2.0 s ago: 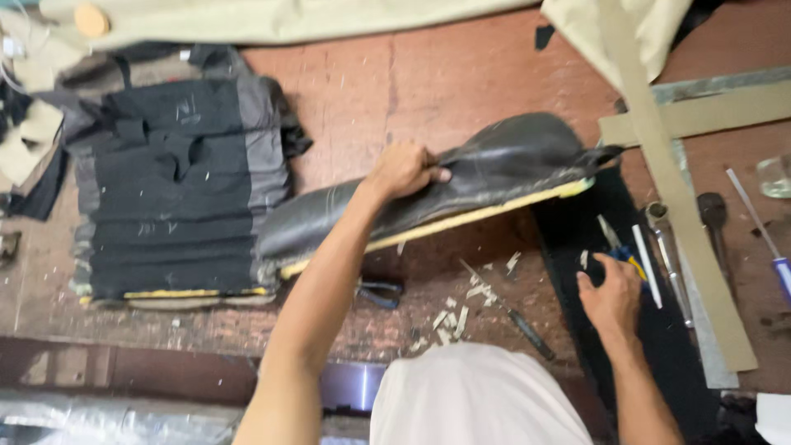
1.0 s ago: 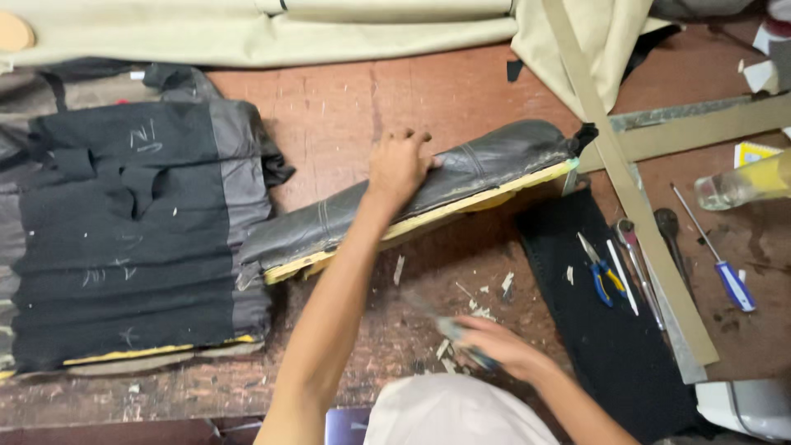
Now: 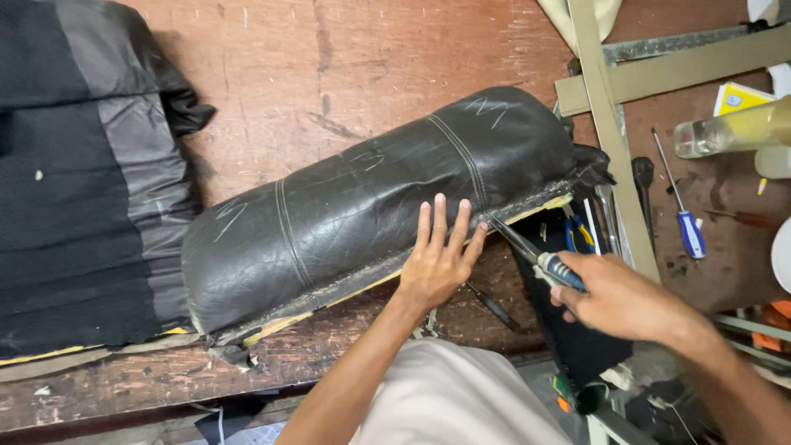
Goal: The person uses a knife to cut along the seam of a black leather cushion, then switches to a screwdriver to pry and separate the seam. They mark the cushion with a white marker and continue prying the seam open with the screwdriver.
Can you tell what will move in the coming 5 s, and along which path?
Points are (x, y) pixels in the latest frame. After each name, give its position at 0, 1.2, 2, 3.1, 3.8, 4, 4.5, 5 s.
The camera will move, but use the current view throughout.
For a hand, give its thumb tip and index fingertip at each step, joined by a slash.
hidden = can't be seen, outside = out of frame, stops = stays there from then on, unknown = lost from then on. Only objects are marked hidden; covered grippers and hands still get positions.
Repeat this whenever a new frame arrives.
black leather cushion: (377, 213) (372, 179) (378, 212) (373, 178) (381, 220) (385, 220) (384, 220) (375, 191)
long-nose pliers with blue-grey handles: (544, 261) (501, 214) (549, 307) (530, 205) (549, 275) (554, 275) (549, 270) (541, 238)
left hand: (470, 249)/(482, 222) (446, 200)/(478, 167) (467, 241)/(489, 214) (447, 195)/(483, 162) (466, 246)/(490, 220) (470, 253)/(492, 226) (474, 249)/(494, 222) (458, 208)/(501, 170)
right hand: (549, 291)/(555, 288) (486, 219)/(503, 200) (538, 335)/(529, 319) (499, 216)/(503, 197) (539, 298)/(541, 295) (546, 298)/(551, 299) (540, 290)/(544, 284) (516, 254)/(531, 229)

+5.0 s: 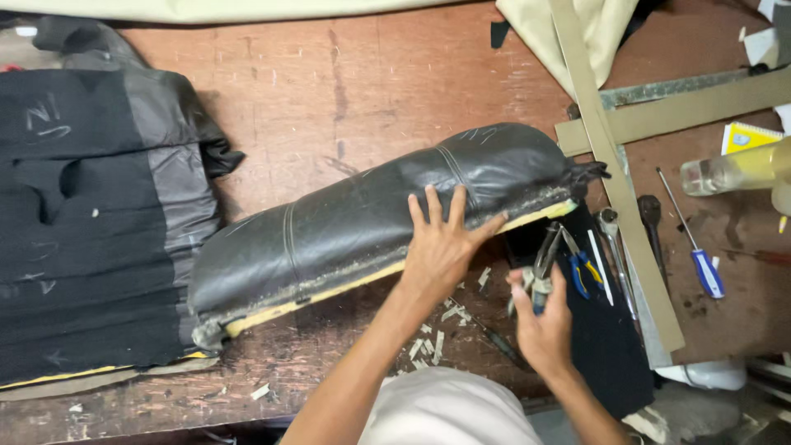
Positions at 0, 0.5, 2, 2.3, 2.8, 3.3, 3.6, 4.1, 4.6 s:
black leather cushion: (383, 229) (387, 256) (376, 208) (378, 225) (389, 247) (383, 227) (382, 228) (383, 235) (387, 239)
long-nose pliers with blue-grey handles: (539, 276) (567, 308) (536, 287) (539, 319) (554, 305) (530, 278) (550, 279) (534, 304) (552, 336)
left hand: (461, 245)/(500, 210) (481, 286)/(513, 261) (439, 228)/(493, 192) (464, 246)/(504, 219) (476, 278)/(508, 251) (463, 255)/(507, 229) (462, 256)/(507, 232) (462, 275)/(504, 246) (464, 277)/(503, 251)
right hand: (520, 289)/(535, 265) (567, 330)/(570, 307) (512, 295)/(520, 272) (530, 337)/(535, 308) (540, 316)/(531, 306) (519, 285)/(532, 264) (538, 284)/(550, 264) (524, 320)/(514, 304) (541, 354)/(544, 341)

